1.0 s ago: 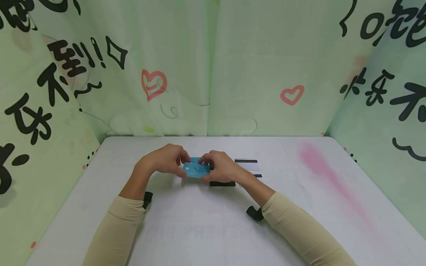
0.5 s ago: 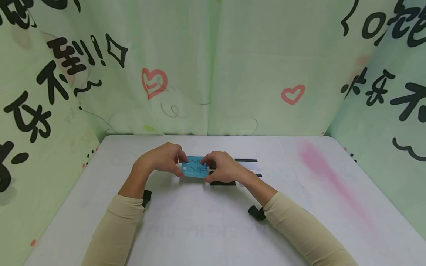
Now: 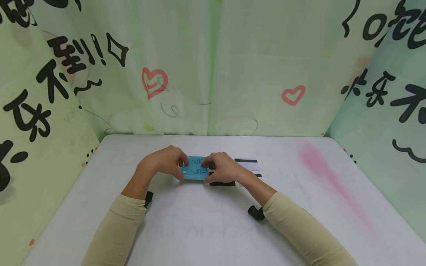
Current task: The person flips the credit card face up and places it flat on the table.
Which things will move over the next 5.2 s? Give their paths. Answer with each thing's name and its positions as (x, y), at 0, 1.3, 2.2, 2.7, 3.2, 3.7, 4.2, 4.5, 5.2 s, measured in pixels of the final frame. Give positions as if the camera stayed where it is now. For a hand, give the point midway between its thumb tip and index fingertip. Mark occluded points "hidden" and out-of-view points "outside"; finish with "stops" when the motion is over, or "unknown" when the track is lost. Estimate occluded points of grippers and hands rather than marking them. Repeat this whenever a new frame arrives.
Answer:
left hand: (192, 172) (192, 176) (191, 176) (190, 175) (194, 168) (204, 162) (214, 157) (219, 154) (222, 159)
right hand: (209, 173) (208, 176) (209, 177) (209, 176) (215, 169) (225, 160) (228, 156) (232, 153) (233, 158)

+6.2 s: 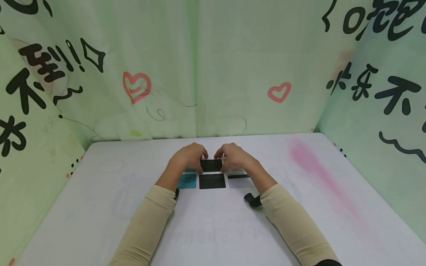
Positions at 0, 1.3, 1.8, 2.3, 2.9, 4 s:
black chip card: (211, 166) (211, 164) (211, 162) (212, 160) (212, 158) (214, 156)
right hand: (224, 163) (224, 164) (226, 162) (227, 160) (228, 157) (227, 150)

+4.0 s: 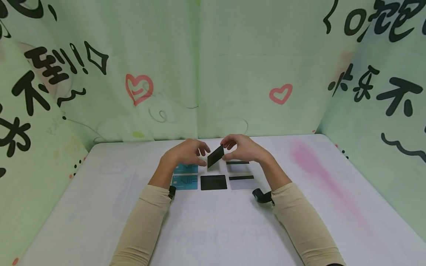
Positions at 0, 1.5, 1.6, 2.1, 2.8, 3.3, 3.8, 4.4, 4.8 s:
right hand: (228, 151) (229, 151) (229, 151) (226, 153) (227, 158) stops

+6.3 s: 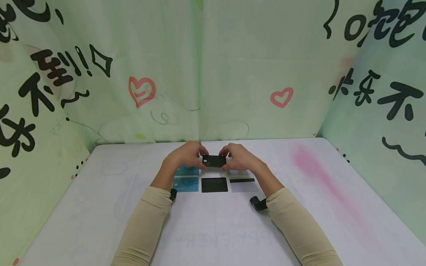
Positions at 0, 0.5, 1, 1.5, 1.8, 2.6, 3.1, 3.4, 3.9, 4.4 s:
left hand: (213, 161) (211, 164) (211, 167) (211, 168) (211, 168) (211, 166) (210, 165) (213, 168) (213, 180) (213, 184)
right hand: (226, 161) (226, 163) (227, 167) (227, 167) (227, 167) (226, 166) (224, 166) (227, 169) (229, 180) (230, 183)

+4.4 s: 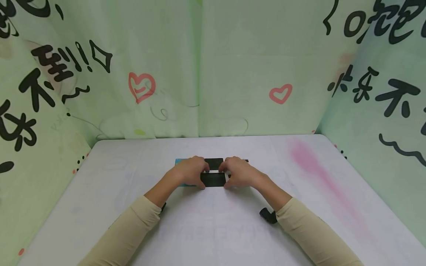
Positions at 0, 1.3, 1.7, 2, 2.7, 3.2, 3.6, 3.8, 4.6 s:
black VIP card: (213, 180) (214, 177) (215, 178) (215, 178) (216, 175) (221, 174) stops
right hand: (228, 178) (231, 178) (232, 177) (232, 177) (231, 172) (231, 168) (230, 165) (230, 165) (227, 173)

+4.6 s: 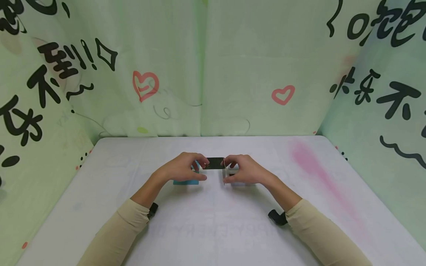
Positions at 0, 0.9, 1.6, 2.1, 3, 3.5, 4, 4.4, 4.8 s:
black VIP card: (225, 171) (222, 172) (219, 173) (217, 174) (214, 176) stops

